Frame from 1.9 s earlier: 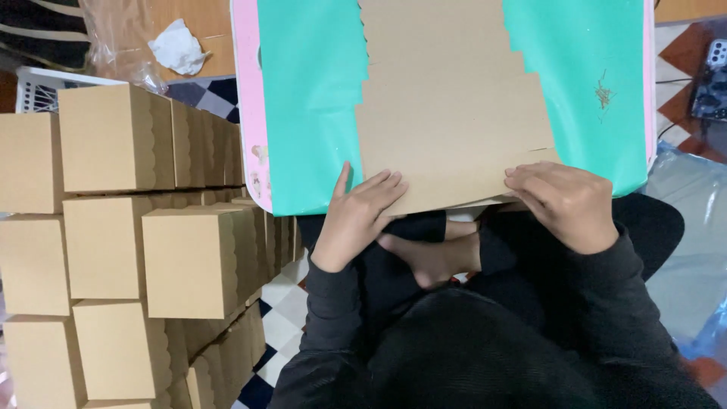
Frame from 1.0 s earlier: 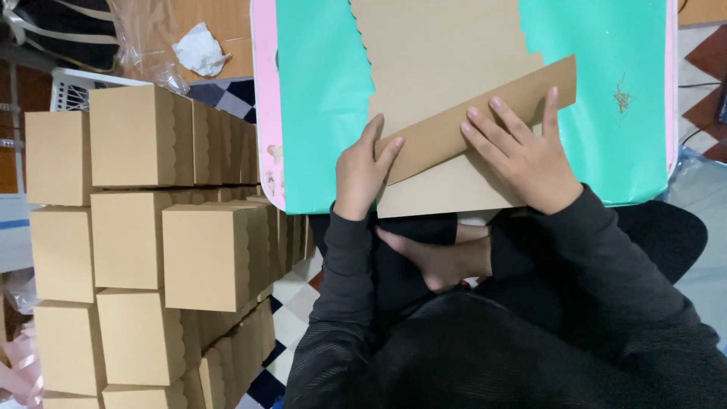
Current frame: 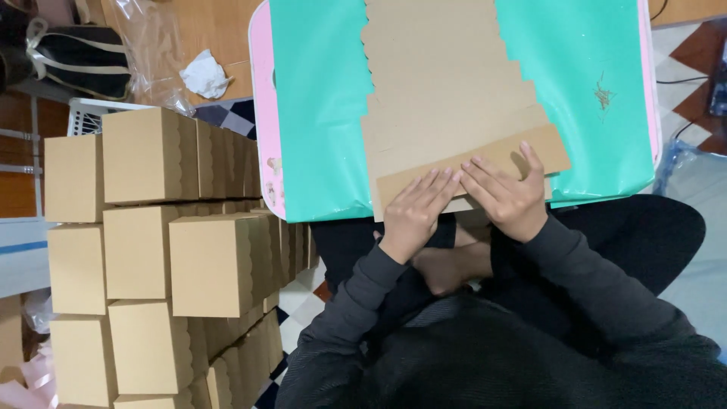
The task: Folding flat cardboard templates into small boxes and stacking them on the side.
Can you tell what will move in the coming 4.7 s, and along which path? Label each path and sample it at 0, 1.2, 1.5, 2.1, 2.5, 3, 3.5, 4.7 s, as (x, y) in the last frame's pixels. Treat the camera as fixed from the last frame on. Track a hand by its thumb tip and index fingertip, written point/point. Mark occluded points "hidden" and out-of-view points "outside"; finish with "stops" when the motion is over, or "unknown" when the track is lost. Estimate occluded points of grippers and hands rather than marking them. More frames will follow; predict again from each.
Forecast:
left hand: (442, 197)/(461, 177) (459, 199)/(459, 189) (445, 205)/(451, 197) (407, 207)/(414, 202) (393, 202)/(399, 194) (391, 166)/(376, 173) (435, 155)/(438, 127) (463, 164)/(441, 124)
right hand: (470, 184)/(455, 172) (502, 188)/(485, 176) (532, 190)/(516, 177) (546, 180)/(538, 167) (564, 173)/(577, 171) (530, 104)/(563, 119) (512, 111)/(551, 118) (436, 193)/(441, 114)

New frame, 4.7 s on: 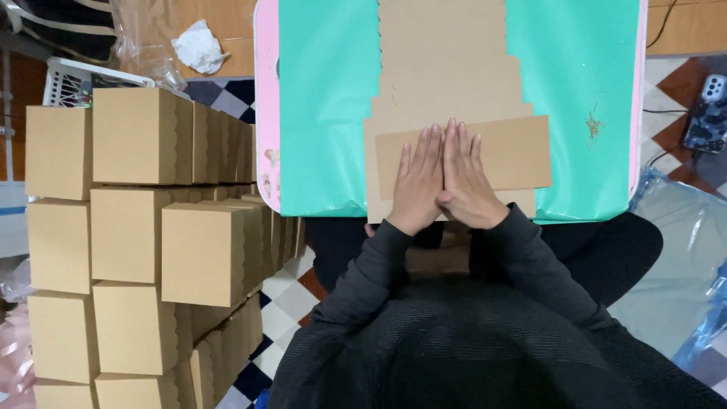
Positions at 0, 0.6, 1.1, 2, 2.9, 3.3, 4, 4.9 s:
flat brown cardboard box template with scalloped edge: (452, 100) (456, 101) (454, 103) (460, 96) (472, 141) (473, 138) (463, 153) (458, 192)
left hand: (463, 179)/(445, 137) (457, 185)/(441, 140) (430, 189)/(411, 143) (358, 170)/(367, 172) (388, 243)/(396, 245) (366, 159)/(367, 154) (404, 145)/(381, 146) (434, 171)/(431, 159)
right hand: (436, 207)/(447, 129) (454, 185)/(486, 131) (471, 181)/(497, 134) (570, 164)/(573, 157) (555, 213)/(548, 218) (539, 134)/(555, 113) (500, 142)/(505, 105) (505, 161)/(492, 173)

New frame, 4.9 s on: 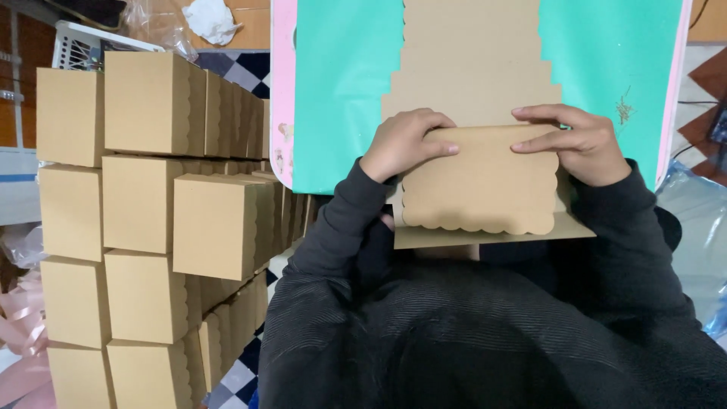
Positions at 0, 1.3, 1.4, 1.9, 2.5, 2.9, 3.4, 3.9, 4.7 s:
flat brown cardboard box template with scalloped edge: (479, 170) (477, 206) (477, 203) (475, 194) (473, 167) (475, 169) (478, 171) (479, 169) (480, 165)
left hand: (457, 146)/(454, 134) (470, 185)/(464, 154) (471, 188)/(467, 166) (466, 146)/(468, 151) (466, 117)/(474, 110) (472, 112)/(468, 116) (441, 105)/(442, 117) (437, 105)/(436, 113) (457, 179)/(458, 144)
right hand: (535, 137)/(519, 149) (498, 160)/(502, 162) (498, 156)/(502, 166) (478, 141)/(488, 147) (486, 105)/(496, 111) (495, 102)/(508, 107) (526, 101)/(528, 116) (537, 96)/(535, 108) (512, 179)/(519, 133)

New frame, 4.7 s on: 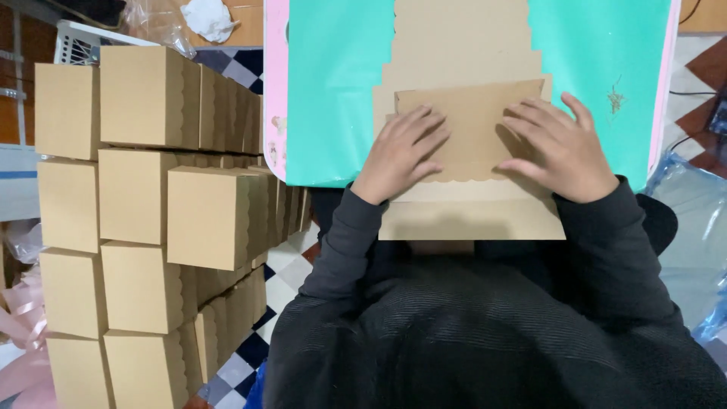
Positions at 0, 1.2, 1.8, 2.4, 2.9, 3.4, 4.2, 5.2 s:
flat brown cardboard box template with scalloped edge: (470, 153) (472, 151) (476, 186) (471, 178) (472, 186) (471, 193) (471, 199) (460, 188)
left hand: (446, 167)/(447, 131) (411, 152)/(453, 133) (445, 193)/(457, 133) (449, 157)/(445, 134) (449, 162)/(445, 140) (472, 140)/(467, 138) (458, 139)/(472, 151) (433, 134)/(423, 134)
right hand: (501, 167)/(507, 120) (510, 141)/(491, 136) (508, 151)/(495, 150) (487, 173)/(520, 101) (506, 145)/(521, 139) (502, 135)/(512, 143) (505, 136)/(489, 148) (501, 130)/(508, 133)

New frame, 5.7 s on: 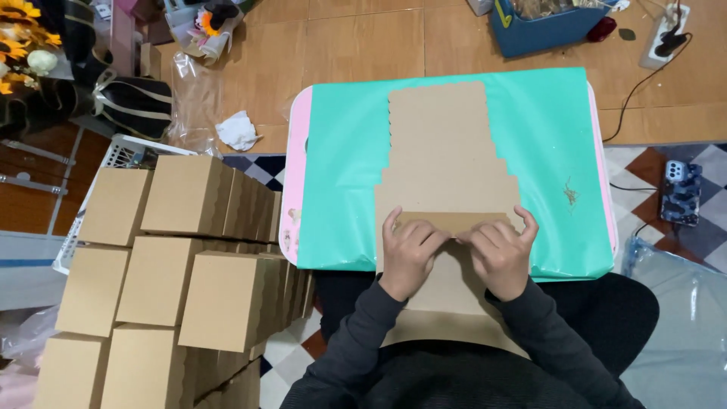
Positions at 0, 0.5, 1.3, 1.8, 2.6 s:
flat brown cardboard box template with scalloped edge: (454, 270) (456, 268) (461, 255) (446, 206) (425, 173)
left hand: (445, 236)/(446, 237) (432, 227)/(428, 227) (419, 224)/(380, 175) (388, 204)/(378, 188) (385, 226)/(367, 200)
right hand: (465, 230)/(461, 240) (490, 222)/(481, 231) (520, 201)/(524, 201) (460, 131)/(470, 89) unknown

